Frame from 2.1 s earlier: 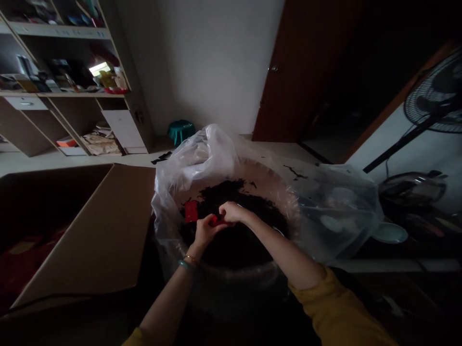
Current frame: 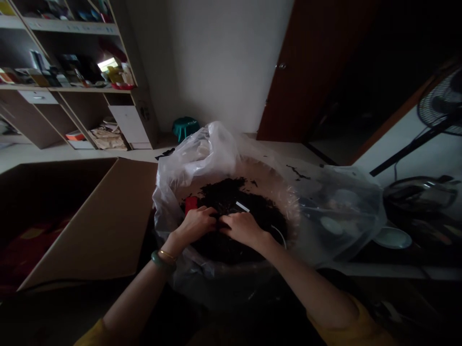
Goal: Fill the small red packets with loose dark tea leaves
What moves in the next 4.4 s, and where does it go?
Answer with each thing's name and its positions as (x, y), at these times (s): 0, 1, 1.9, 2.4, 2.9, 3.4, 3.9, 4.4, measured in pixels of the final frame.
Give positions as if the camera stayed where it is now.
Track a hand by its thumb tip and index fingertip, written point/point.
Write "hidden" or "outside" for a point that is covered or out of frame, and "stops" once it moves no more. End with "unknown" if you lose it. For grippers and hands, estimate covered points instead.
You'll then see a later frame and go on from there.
black handheld heat sealer with white cord: (243, 209) (243, 209) (243, 209) (243, 210) (223, 215) (220, 215) (223, 213) (224, 215)
left hand: (215, 229)/(214, 226) (221, 214)/(218, 211) (226, 228)/(226, 223) (225, 226)/(225, 221) (226, 228)/(225, 223) (226, 227)/(224, 226) stops
right hand: (221, 228)/(221, 223) (227, 213)/(228, 205) (221, 217)/(222, 220) (244, 218)/(246, 206) (224, 224)/(222, 213) (223, 220)/(220, 215) (225, 219)/(222, 210) (224, 222)/(221, 215)

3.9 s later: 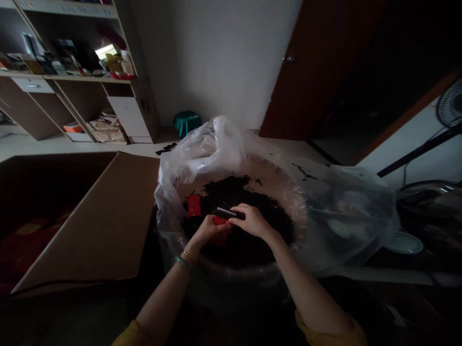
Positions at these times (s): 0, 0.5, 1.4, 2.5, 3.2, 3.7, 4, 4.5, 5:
small red packet with gold label: (220, 229) (221, 230) (223, 231) (219, 231) (52, 99) hidden hidden hidden hidden
black handheld heat sealer with white cord: (230, 213) (231, 217) (233, 216) (248, 212) stops
small red packet with gold label: hidden hidden hidden hidden hidden (193, 202) (197, 200) (223, 216) (222, 218)
stack of flat red packets: (194, 205) (194, 205) (194, 205) (194, 205) (194, 205) (192, 201) (197, 199) (224, 211) (221, 212)
left hand: (233, 226)/(229, 225) (233, 229)/(229, 228) (235, 228)/(230, 229) (221, 211)/(220, 220) (206, 206)/(209, 202) (188, 209)/(183, 205) (191, 205)/(192, 204) (225, 214)/(226, 213) (225, 214)/(225, 214)
right hand: (231, 220)/(229, 210) (230, 223)/(228, 215) (232, 219)/(229, 213) (225, 217)/(226, 216) (213, 173)/(226, 153) (194, 213)/(193, 213) (204, 209)/(198, 205) (229, 210)/(229, 194) (229, 211)/(224, 204)

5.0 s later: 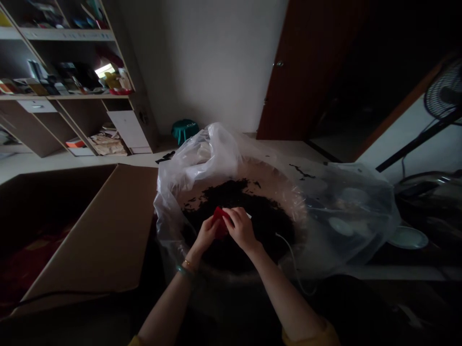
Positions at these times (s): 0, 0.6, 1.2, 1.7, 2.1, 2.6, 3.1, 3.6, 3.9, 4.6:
small red packet with gold label: (220, 223) (221, 222) (221, 221) (224, 223) (222, 226) (224, 231) (225, 231) (225, 231) (226, 231) (222, 232)
stack of flat red packets: (219, 217) (221, 215) (222, 211) (200, 207) stops
right hand: (226, 216)/(222, 208) (228, 218)/(223, 208) (230, 213)/(226, 212) (231, 211)/(230, 201) (231, 215)/(224, 206) (231, 215)/(226, 207) (232, 215)/(228, 208) (232, 215)/(230, 208) (233, 215)/(229, 215) (229, 220)/(226, 210)

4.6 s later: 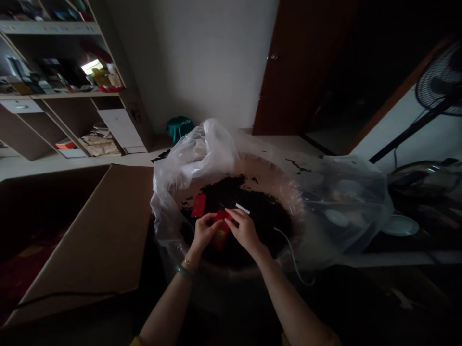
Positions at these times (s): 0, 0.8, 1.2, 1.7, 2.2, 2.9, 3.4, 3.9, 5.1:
small red packet with gold label: (221, 229) (227, 214) (227, 212) (227, 217) (227, 224) (227, 226) (226, 224) (220, 218) (203, 209)
left hand: (224, 220)/(221, 217) (218, 215)/(216, 211) (219, 216)/(220, 209) (219, 217)/(223, 209) (216, 213)/(224, 213) (215, 212)/(224, 216) (219, 210)/(219, 206) (220, 222)/(219, 208) (209, 212)/(201, 204)
right hand: (228, 217)/(224, 207) (240, 212)/(237, 213) (235, 213)/(237, 213) (229, 218)/(229, 215) (232, 217)/(227, 221) (233, 221)/(227, 223) (234, 214)/(226, 218) (225, 201)/(215, 214) (219, 233)/(215, 225)

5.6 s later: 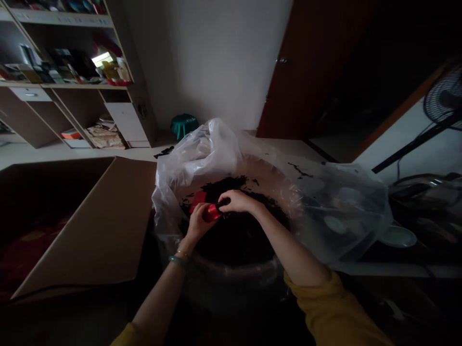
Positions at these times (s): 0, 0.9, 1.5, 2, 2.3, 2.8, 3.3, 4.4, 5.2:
small red packet with gold label: (212, 212) (213, 214) (208, 213) (210, 213) (212, 215) (219, 211) (215, 215) (217, 216) (219, 221)
left hand: (218, 217)/(212, 206) (218, 218)/(212, 207) (214, 219)/(210, 205) (212, 220)/(210, 205) (215, 222)/(212, 205) (220, 224)/(215, 216) (220, 224)/(215, 219) (227, 221)/(221, 217) (230, 221)/(226, 220)
right hand: (220, 209)/(217, 205) (220, 207)/(218, 200) (214, 217)/(210, 199) (212, 218)/(211, 208) (210, 220)/(211, 219) (223, 212)/(224, 212) (216, 223)/(218, 215) (241, 209)/(242, 196) (237, 216)/(236, 204)

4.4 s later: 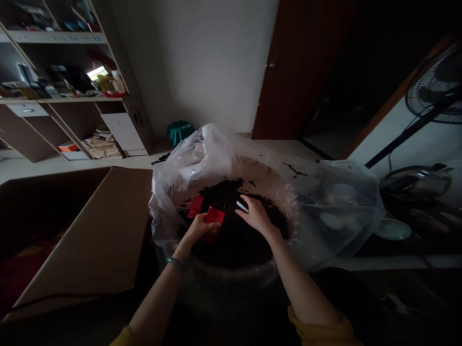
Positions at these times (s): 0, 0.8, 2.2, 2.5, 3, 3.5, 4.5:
black handheld heat sealer with white cord: (243, 207) (231, 211) (226, 215) (227, 215) (225, 216) (242, 205) hidden
small red packet with gold label: (214, 220) (215, 224) (215, 227) (216, 228) (214, 232) (214, 230) (234, 209)
right hand: (237, 211)/(237, 199) (233, 219)/(232, 207) (228, 221)/(225, 212) (228, 220)/(225, 212) (228, 221)/(224, 213) (241, 213)/(241, 203) (240, 206)/(242, 206)

